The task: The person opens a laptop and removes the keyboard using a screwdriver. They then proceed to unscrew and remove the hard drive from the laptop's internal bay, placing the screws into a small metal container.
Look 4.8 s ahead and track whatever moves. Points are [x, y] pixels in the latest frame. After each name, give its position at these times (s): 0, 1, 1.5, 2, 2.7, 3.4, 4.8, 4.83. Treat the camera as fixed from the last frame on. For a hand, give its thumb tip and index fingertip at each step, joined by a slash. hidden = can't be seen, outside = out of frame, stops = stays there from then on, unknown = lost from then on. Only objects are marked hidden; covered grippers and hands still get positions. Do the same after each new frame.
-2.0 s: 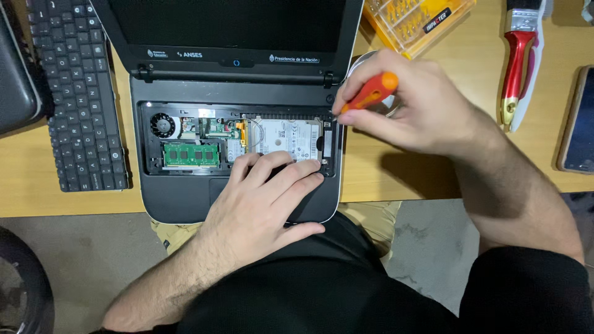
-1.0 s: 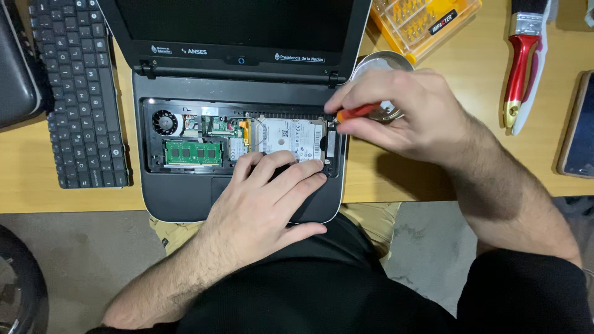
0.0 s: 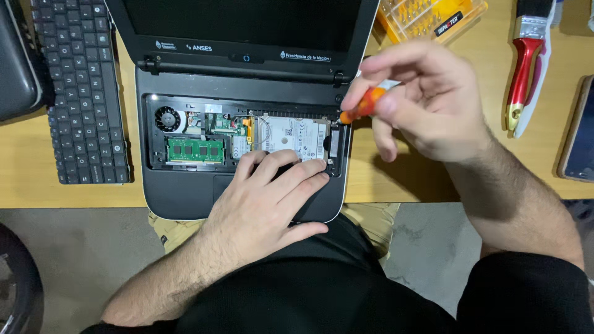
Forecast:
right hand: [380, 101]/[368, 86] [378, 107]/[365, 99] [373, 103]/[343, 72] [373, 104]/[341, 78] [373, 106]/[338, 88] [369, 116]/[338, 97] [372, 109]/[357, 93] [374, 106]/[357, 91]

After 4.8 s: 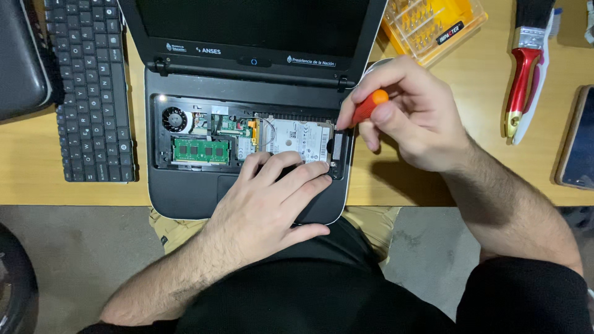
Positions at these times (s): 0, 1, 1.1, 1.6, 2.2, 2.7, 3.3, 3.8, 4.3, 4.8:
orange and red screwdriver: [365, 108] [412, 81] [416, 80] [416, 75] [409, 76] [374, 97] [303, 141] [284, 173] [270, 151] [271, 154]
left hand: [327, 231]/[324, 176] [327, 232]/[324, 177] [327, 232]/[325, 177] [324, 233]/[325, 179] [337, 221]/[326, 172] [254, 121]/[279, 107] [259, 132]/[249, 132] [262, 140]/[251, 137] [265, 142]/[261, 143] [268, 143]/[264, 145]
right hand: [378, 110]/[361, 95] [376, 110]/[385, 91] [376, 103]/[384, 87] [390, 92]/[387, 81] [371, 101]/[382, 91] [344, 123]/[359, 88] [281, 162]/[283, 138] [273, 171]/[301, 180] [268, 169]/[303, 185] [267, 171]/[301, 188]

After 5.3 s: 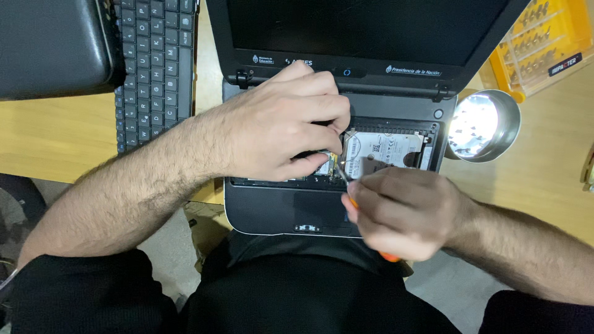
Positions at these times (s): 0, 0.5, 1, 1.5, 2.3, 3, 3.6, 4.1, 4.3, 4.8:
orange and red screwdriver: [357, 205] [384, 172] [371, 179] [358, 181] [375, 181] [374, 182] [382, 170] [374, 176] [369, 180] [371, 189]
left hand: [329, 153]/[329, 155] [328, 166]/[323, 148] [327, 166]/[319, 151] [328, 163]/[317, 152] stops
right hand: [345, 208]/[368, 220] [349, 188]/[409, 165] [343, 194]/[351, 170] [354, 196]/[343, 188] [398, 174]/[359, 178] [390, 189]/[353, 176] [408, 173]/[360, 155] [398, 184]/[353, 166] [393, 189]/[348, 166] [391, 194]/[352, 184]

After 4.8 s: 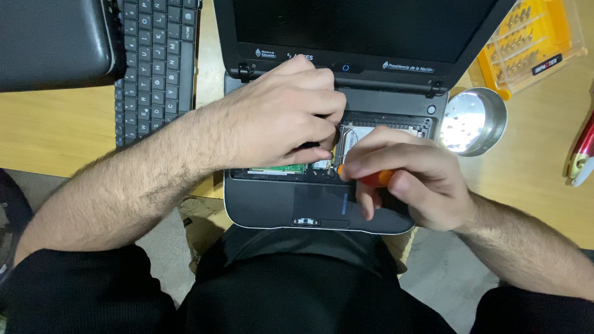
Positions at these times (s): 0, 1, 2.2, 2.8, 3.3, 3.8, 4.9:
orange and red screwdriver: [371, 177] [370, 185] [377, 157] [375, 156] [360, 175] [352, 176] [350, 172]
left hand: [331, 159]/[320, 142] [329, 157]/[319, 142] [338, 152]/[320, 140] [340, 150]/[319, 141] [325, 169]/[340, 169] [329, 178]/[338, 165] [329, 178]/[336, 162]
right hand: [391, 182]/[352, 174] [392, 195]/[361, 176] [362, 165]/[365, 145] [352, 161]/[354, 150] [340, 193]/[346, 161] [353, 189]/[358, 180] [359, 187]/[348, 181]

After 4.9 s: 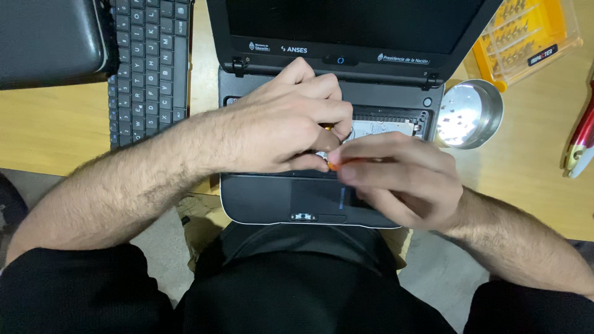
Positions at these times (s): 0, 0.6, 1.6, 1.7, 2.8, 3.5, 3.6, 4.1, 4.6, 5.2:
orange and red screwdriver: [346, 165] [349, 163] [349, 173] [355, 172] [532, 69] [520, 60] [534, 57] [427, 139] [413, 166] [427, 151]
small wireless card with white label: [320, 155] [320, 155] [320, 155] [320, 155] [320, 155] [320, 155] [320, 155] [320, 155] [320, 153] [330, 147]
left hand: [326, 172]/[333, 156] [326, 172]/[330, 153] [330, 176]/[333, 155] [324, 175]/[335, 162] [337, 154]/[338, 146] [335, 150]/[339, 145] [336, 143]/[345, 135] [319, 174]/[325, 132] [325, 166]/[315, 132] [338, 157]/[325, 130]
right hand: [355, 180]/[344, 173] [354, 191]/[346, 180] [361, 185]/[342, 161] [365, 181]/[349, 158] [494, 101]/[544, 31] [487, 77]/[486, 74] [495, 75]/[509, 53] [396, 153]/[393, 133] [376, 174]/[385, 160] [391, 161]/[402, 143]

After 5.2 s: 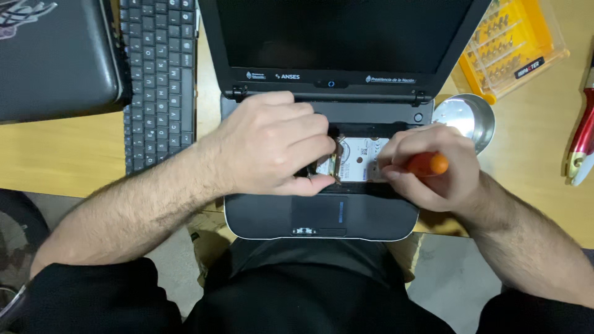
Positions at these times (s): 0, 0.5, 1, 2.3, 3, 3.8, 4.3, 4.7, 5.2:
orange and red screwdriver: [420, 165] [427, 161] [440, 147] [404, 122] [370, 125] [335, 127] [342, 121] [343, 120] [341, 125]
small wireless card with white label: [326, 164] [170, 79] [181, 83] stops
left hand: [335, 173]/[322, 148] [190, 88]/[165, 67] [313, 131]/[306, 118] [317, 148]/[338, 132] [304, 123]/[308, 119] [309, 123]/[306, 118] [339, 137]/[342, 74] [342, 138]/[347, 76] [335, 137]/[356, 70]
right hand: [386, 175]/[395, 158] [391, 171]/[399, 151] [417, 152]/[410, 143] [371, 135]/[389, 103] [337, 140]/[360, 110] [332, 141]/[344, 119] [352, 123]/[344, 102] [355, 125]/[352, 104] [352, 127]/[338, 106]

